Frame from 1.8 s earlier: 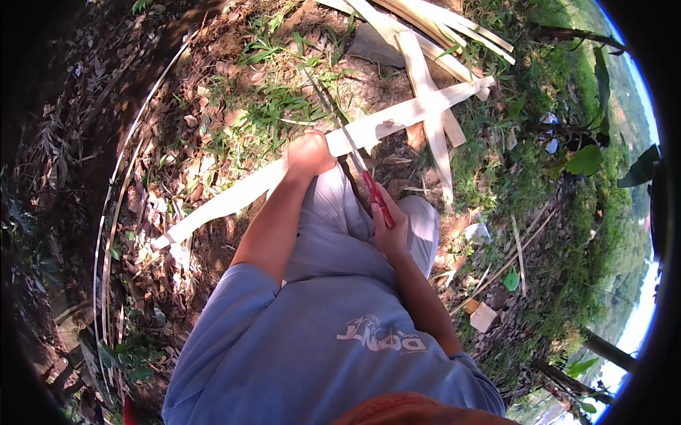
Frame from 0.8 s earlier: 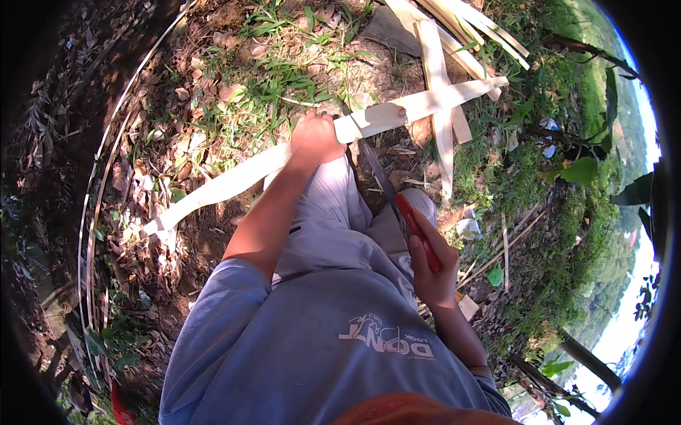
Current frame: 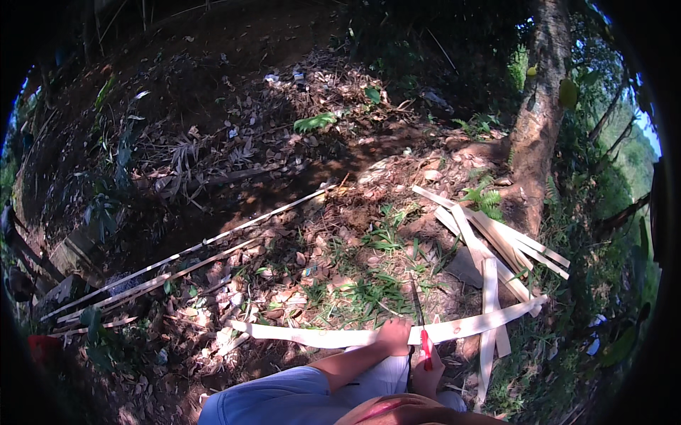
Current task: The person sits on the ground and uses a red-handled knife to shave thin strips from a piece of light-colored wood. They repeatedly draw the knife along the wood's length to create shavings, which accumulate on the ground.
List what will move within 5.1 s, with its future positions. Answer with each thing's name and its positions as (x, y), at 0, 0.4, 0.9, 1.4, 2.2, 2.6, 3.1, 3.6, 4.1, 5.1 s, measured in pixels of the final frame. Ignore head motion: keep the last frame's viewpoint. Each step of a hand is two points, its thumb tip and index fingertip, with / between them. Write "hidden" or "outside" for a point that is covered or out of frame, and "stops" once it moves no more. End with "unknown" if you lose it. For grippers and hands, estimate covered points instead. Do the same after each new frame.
red-handled hand saw: (421, 323) (423, 321) (421, 322) (421, 327) (378, 348) (332, 356) (336, 356) (313, 355) (304, 354) (299, 351)
long pale wooden plank with a knot: (392, 336) (396, 338) (393, 339) (394, 336) (352, 358) (300, 366) (304, 364) (306, 365) (302, 365) (299, 363)
short pale wooden slat: (491, 319) (491, 319) (491, 319) (491, 319) (491, 319) (491, 319) (491, 319) (491, 319) (486, 307) (490, 272)
short pale wooden slat with a square end: (482, 268) (482, 268) (482, 268) (482, 268) (482, 268) (482, 268) (482, 268) (482, 268) (482, 268) (492, 280)
left hand: (405, 346)/(405, 327) (405, 344)/(405, 331) (403, 343)/(400, 330) (400, 342)/(395, 322) (356, 368)/(345, 355) (298, 379)/(290, 368) (304, 377)/(299, 363) (310, 375)/(304, 363) (307, 376)/(297, 363) (300, 377)/(293, 370)
right hand: (424, 355)/(430, 340) (433, 351)/(435, 340) (422, 355)/(430, 342) (414, 363)/(425, 345) (376, 383)/(388, 361) (317, 399)/(336, 361) (324, 391)/(342, 359) (411, 369)/(424, 353) (473, 371)/(490, 364) (495, 342)/(508, 336)

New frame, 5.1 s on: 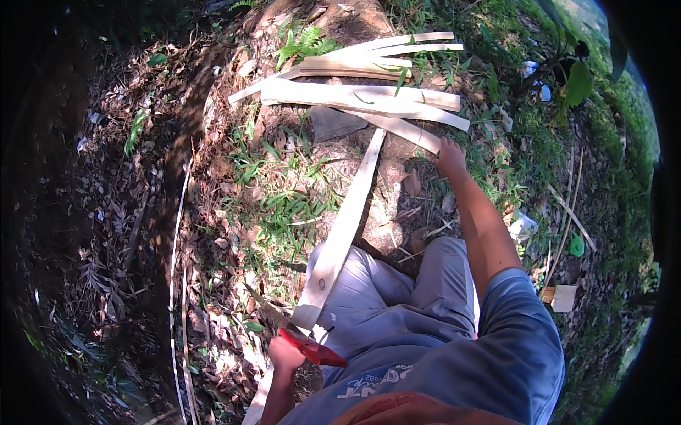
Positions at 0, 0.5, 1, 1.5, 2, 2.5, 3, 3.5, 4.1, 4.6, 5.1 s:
red-handled hand saw: (283, 327) (295, 323) (293, 324) (300, 324) (311, 320) (293, 336) (291, 308) (291, 305) (295, 325) (284, 321) (306, 308)
long pale wooden plank with a knot: (294, 336) (304, 334) (297, 332) (302, 334) (308, 334) (298, 331) (285, 327) (283, 322) (298, 326) (294, 322) (298, 315)
short pale wooden slat: (367, 101) (370, 87) (363, 91) stops
short pale wooden slat with a square end: (367, 114) (376, 96) (385, 98) stops
left hand: (307, 345)/(297, 344) (321, 341)/(313, 336) (306, 333)/(294, 334) (312, 330)/(295, 332) (323, 328)/(308, 327) (313, 322)/(300, 319) (301, 315)/(286, 310) (294, 313)/(283, 306) (306, 316)/(295, 310) (302, 309)/(296, 305) (311, 312)/(293, 303)
right hand: (435, 157)/(443, 142) (443, 104)/(453, 96) (406, 219)/(417, 212) (390, 306)/(398, 294) (375, 354)/(377, 319) (354, 352)/(354, 330) (406, 303)/(413, 299) (358, 343)/(351, 302) (333, 350)/(331, 318) (326, 350)/(319, 313) (393, 293)/(392, 285)

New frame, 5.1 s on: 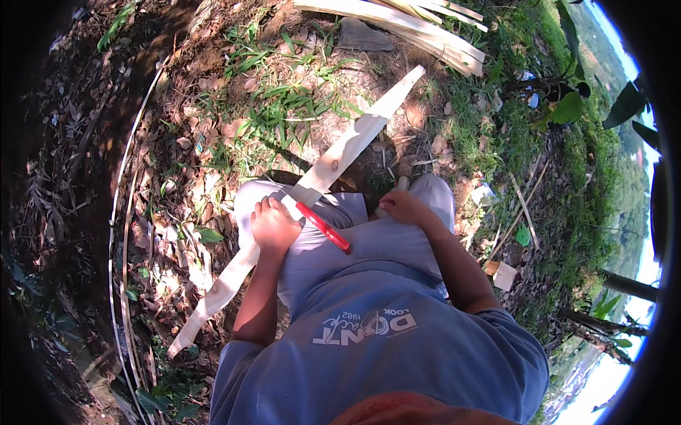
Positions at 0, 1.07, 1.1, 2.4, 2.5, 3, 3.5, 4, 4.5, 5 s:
red-handled hand saw: (297, 205) (230, 179) (225, 180) (406, 115) (408, 116) (409, 127) (408, 124) (408, 124) (408, 124) (410, 136)
long pale wooden plank with a knot: (285, 212) (224, 189) (216, 190) (388, 118) (388, 119) (388, 134) stops
left hand: (291, 217)/(273, 203) (234, 183)/(225, 177) (229, 178)/(221, 174) (387, 130)/(372, 110) (388, 132)/(372, 109) (378, 152)/(367, 122) (325, 98)/(300, 88) (323, 103)/(300, 89) (324, 100)/(302, 86) (378, 171)/(369, 149)
right hand: (380, 209)/(378, 203) (421, 319)/(416, 324) (420, 317)/(415, 323) (433, 316)/(431, 317) (428, 322)/(426, 324) (459, 321)/(459, 320) (473, 168)/(476, 150) (407, 155)/(408, 118) (408, 146)/(408, 115) (405, 140)/(412, 104)

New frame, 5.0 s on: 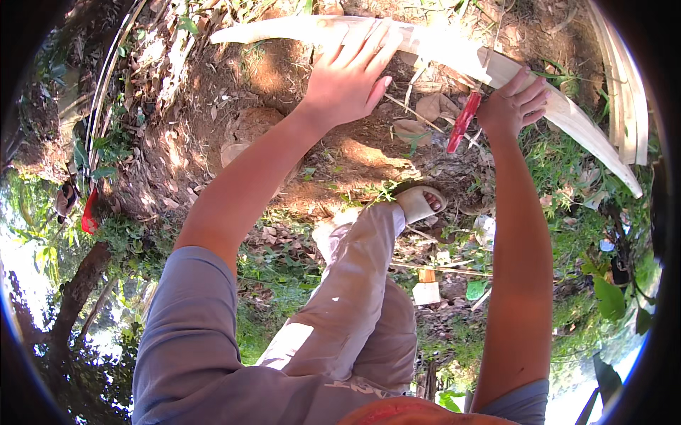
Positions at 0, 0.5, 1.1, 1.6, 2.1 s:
long pale wooden plank with a knot: (463, 55) (460, 50) (472, 54) (470, 54) (478, 58)
left hand: (387, 73)/(399, 35) (327, 111)/(339, 79) (327, 122)/(332, 92) (291, 164)/(290, 158) (283, 213)/(284, 206)
right hand: (479, 89)/(529, 68) (493, 86)/(535, 69) (491, 82)/(534, 69) (489, 84)/(534, 68) (486, 75)/(534, 62)

